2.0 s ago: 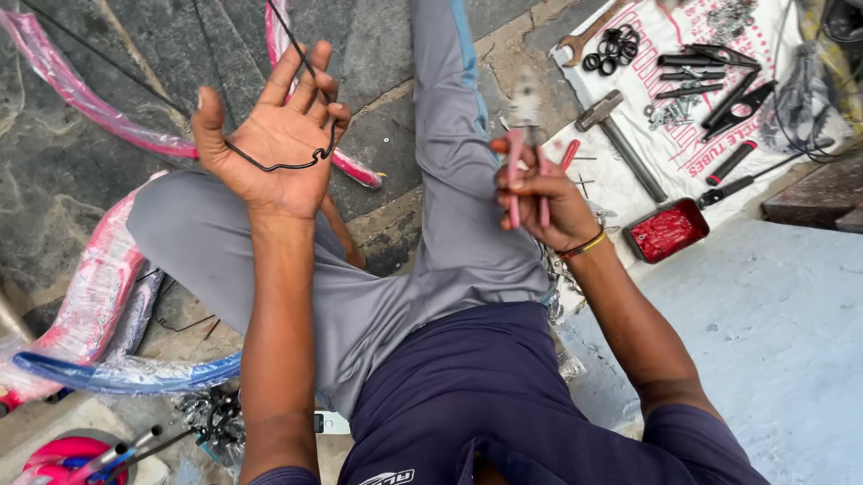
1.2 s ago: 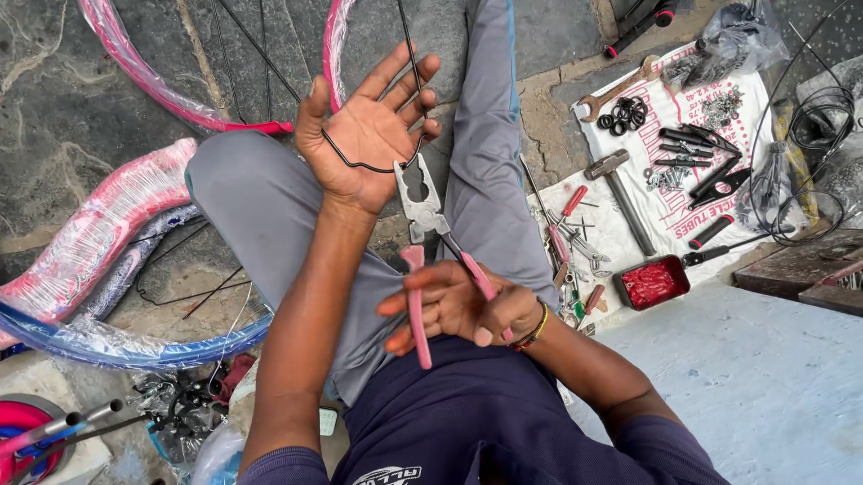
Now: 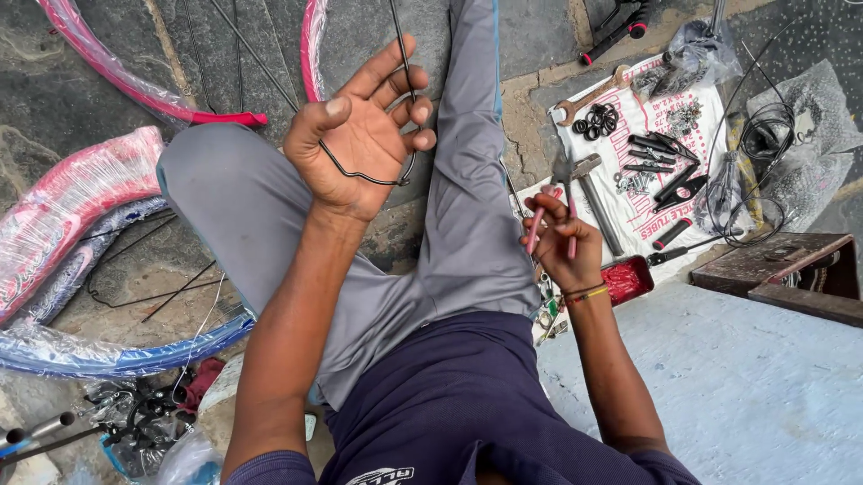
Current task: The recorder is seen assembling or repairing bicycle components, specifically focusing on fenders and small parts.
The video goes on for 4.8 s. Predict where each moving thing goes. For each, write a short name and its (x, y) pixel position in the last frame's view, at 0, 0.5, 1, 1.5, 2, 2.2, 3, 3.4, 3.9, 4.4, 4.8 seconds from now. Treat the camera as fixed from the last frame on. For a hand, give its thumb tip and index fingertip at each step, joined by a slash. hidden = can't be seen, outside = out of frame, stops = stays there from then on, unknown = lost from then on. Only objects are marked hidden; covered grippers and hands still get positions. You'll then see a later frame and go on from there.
black wire fender stay: (378, 181) (438, 135) (462, 188) (451, 182) (455, 139) (464, 135) (421, 129) (406, 226) (416, 251) (409, 259) (337, 221)
pink-handled pliers: (561, 189) (556, 213) (553, 230) stops
pink plastic-wrapped fender: (313, 34) (313, 34) (313, 34) (313, 34) (308, 85) (298, 91) (388, 109) (435, 124) (434, 147) (417, 144) (314, 149)
left hand: (332, 109)/(406, 39) (451, 168)/(452, 66) (485, 188)/(454, 80) (468, 173)/(449, 115) (345, 145)/(305, 145) (337, 167)/(306, 173) (368, 206)/(373, 205) (415, 251)/(419, 246) (427, 266)/(430, 259) (420, 259)/(423, 264) (338, 216)/(342, 224)
right hand: (564, 229)/(539, 201) (533, 208)/(566, 104) (482, 183)/(534, 63) (473, 155)/(484, 77) (454, 106)/(479, 52) (469, 108)/(488, 59) (463, 141)/(422, 59) (470, 232)/(411, 164) (465, 250)/(429, 206) (460, 259)/(396, 198) (428, 143)/(423, 132)

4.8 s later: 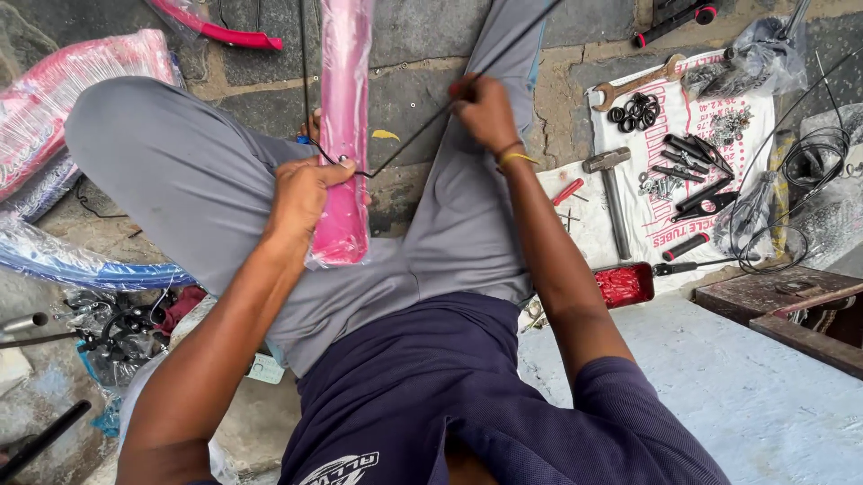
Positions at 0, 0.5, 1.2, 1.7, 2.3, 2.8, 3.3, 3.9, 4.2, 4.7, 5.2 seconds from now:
black wire fender stay: (345, 166) (341, 144) (444, 221) (464, 230) (463, 231) (465, 232) (465, 232) (463, 232) (461, 237) (470, 240) (481, 247)
pink plastic-wrapped fender: (345, 81) outside (503, 97) (546, 141) (548, 142) (550, 143) (556, 144) (554, 145) (545, 147) (551, 158) (558, 159)
left hand: (351, 162)/(353, 171) (350, 145)/(353, 156) (451, 227)/(452, 236) (472, 238)/(463, 242) (469, 240)/(461, 244) (471, 242)/(459, 247) (469, 243)/(461, 248) (467, 243)/(455, 250) (466, 244)/(462, 250) (467, 250)/(462, 259) (461, 252)/(456, 257)
right hand: (456, 106)/(454, 93) (410, 104)/(409, 89) (511, 187)/(506, 178) (477, 233)/(470, 225) (473, 235)/(469, 230) (477, 238)/(473, 226) (477, 239)/(471, 225) (490, 237)/(470, 226) (534, 269)/(502, 207) (520, 274)/(507, 184) (501, 254)/(489, 238)

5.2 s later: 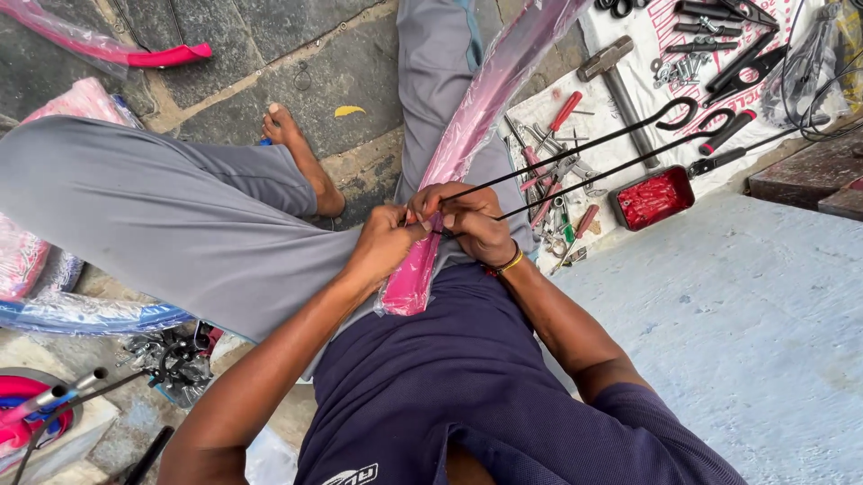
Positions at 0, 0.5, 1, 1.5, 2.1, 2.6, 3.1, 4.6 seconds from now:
black wire fender stay: (438, 222) (432, 218) (422, 219) (421, 220) (420, 220) (422, 221) (426, 223) (372, 110)
pink plastic-wrapped fender: (475, 108) (472, 107) (473, 109) (466, 115) (453, 118) (456, 117) (451, 118) (308, 47)
left hand: (428, 227)/(426, 234) (428, 222)/(429, 225) (429, 226)/(428, 233) (430, 227)/(430, 233) (417, 225)/(395, 193) (418, 222)/(420, 196) (418, 219)/(413, 214) (381, 216)/(361, 183)
right hand: (448, 231)/(429, 218) (456, 226)/(431, 201) (485, 218)/(436, 213) (470, 276)/(434, 157) (459, 221)/(424, 199) (454, 226)/(415, 201) (447, 214)/(416, 200) (437, 74)/(401, 83)

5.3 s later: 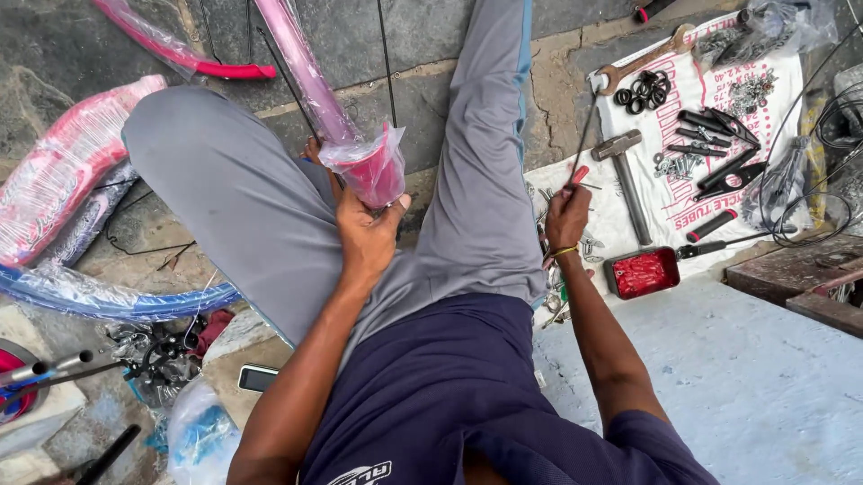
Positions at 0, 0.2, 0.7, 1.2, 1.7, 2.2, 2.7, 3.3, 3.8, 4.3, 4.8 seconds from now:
black wire fender stay: (391, 115) (391, 119) (348, 227) (352, 226) (385, 222) (398, 227) (407, 213) (384, 183) (367, 96) stops
pink plastic-wrapped fender: (317, 94) (313, 102) (297, 144) (290, 143) (280, 145) (311, 136) (304, 152) (334, 139) (315, 49) (316, 55) (308, 50)
long pink-handled screwdriver: (580, 151) (624, 134) (408, 123) (410, 143) (462, 143) (445, 155) (462, 138) (430, 118) (449, 255) stops
left hand: (406, 198)/(387, 179) (405, 201)/(386, 178) (367, 244)/(317, 184) (303, 173)/(360, 132) (349, 144)/(403, 124) (348, 142)/(413, 131) (353, 131)/(424, 133) (430, 193)/(413, 172) (388, 147)/(360, 131) stops
right hand: (560, 194)/(567, 190) (591, 168)/(595, 173) (391, 163)/(391, 163) (423, 206)/(413, 206) (403, 238)/(433, 191) (406, 246)/(427, 211) (422, 221)/(446, 187) (400, 187)/(421, 141) (499, 325)/(501, 288) (496, 327)/(502, 289) (486, 322)/(499, 303)

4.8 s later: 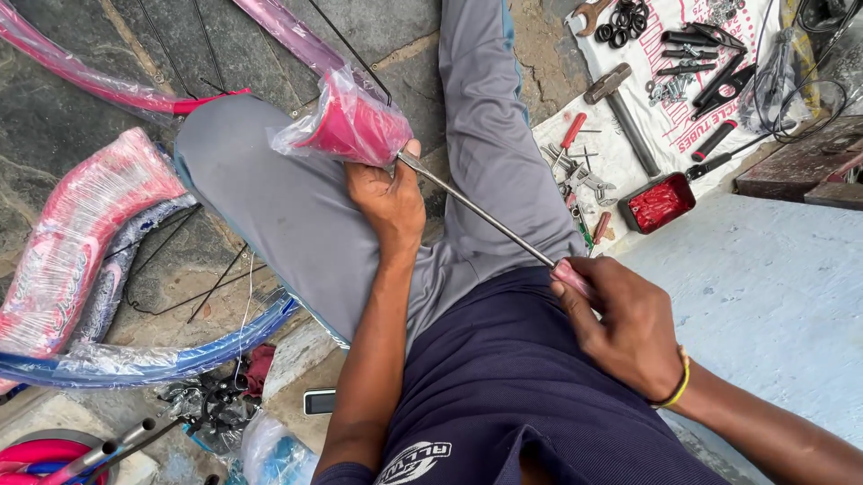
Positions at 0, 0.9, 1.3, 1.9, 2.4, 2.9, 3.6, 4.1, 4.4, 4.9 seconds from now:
black wire fender stay: (387, 97) (356, 74) (377, 98) (391, 109) (392, 93) (385, 75) (391, 78) (391, 82) (392, 76) (413, 103)
pink plastic-wrapped fender: (321, 61) (312, 45) (332, 39) (322, 36) (300, 33) (320, 56) (325, 58) (324, 60) (332, 53) (321, 43)
long pink-handled screwdriver: (506, 232) (488, 251) (497, 250) (501, 253) (506, 238) (511, 238) (511, 238) (513, 236) (518, 254) (492, 150)
left hand: (416, 144)/(385, 130) (404, 154)/(384, 146) (405, 151)/(388, 138) (414, 157)/(391, 146) (417, 154)/(399, 148) (425, 152)/(402, 136) (426, 156)/(408, 139) (429, 157)/(407, 139) (424, 159)/(410, 142) (432, 182)/(422, 167)
right hand: (555, 294)/(560, 273) (542, 285)/(527, 302) (547, 287)/(538, 296) (543, 292)/(538, 306) (552, 307)/(556, 285) (563, 302)/(569, 269) (566, 293)/(572, 278) (564, 293)/(576, 273) (572, 291)/(556, 296) (488, 179)/(489, 203)

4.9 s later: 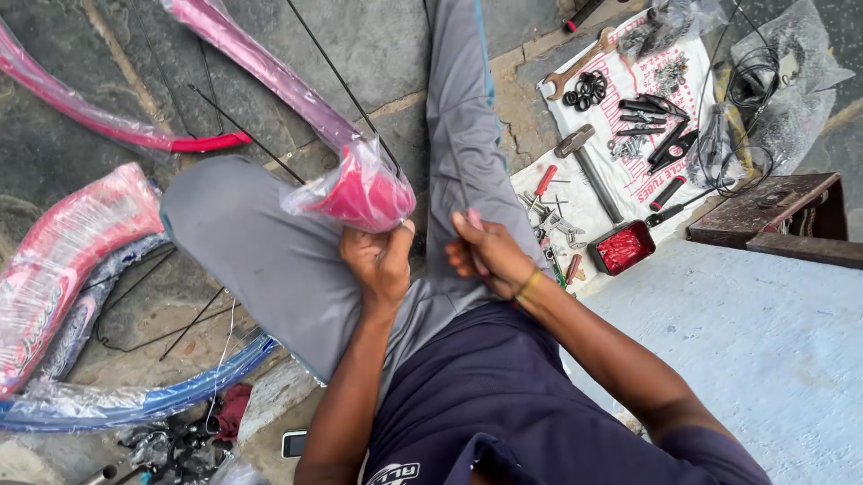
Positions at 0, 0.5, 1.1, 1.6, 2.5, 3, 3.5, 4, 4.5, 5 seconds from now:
black wire fender stay: (384, 148) (401, 261) (420, 251) (428, 260) (382, 129) (359, 147) (348, 106) (356, 111) stops
pink plastic-wrapped fender: (297, 94) (391, 142) (415, 154) (413, 165) (330, 98) (298, 101) (293, 119) (305, 132) (303, 125) (302, 122)
long pink-handled screwdriver: (462, 189) (428, 72) (454, 76) (443, 84) (402, 159) (477, 282) (466, 277) (466, 276) (466, 270) (468, 279)
left hand: (404, 221)/(394, 207) (401, 298)/(353, 244) (457, 270)/(379, 222) (380, 284)/(373, 255) (401, 216)/(375, 189) (388, 193)/(359, 180) (390, 189)/(369, 175) (383, 193)/(370, 170) (379, 188)/(368, 175) (371, 195)/(367, 179)
right hand: (459, 216)/(461, 239) (402, 121)/(414, 102) (417, 108)/(441, 87) (414, 123)/(430, 96) (405, 178)/(407, 195) (525, 329)/(527, 296) (521, 338)/(511, 303) (513, 333)/(515, 308) (511, 328)/(521, 303) (508, 339)/(520, 312)

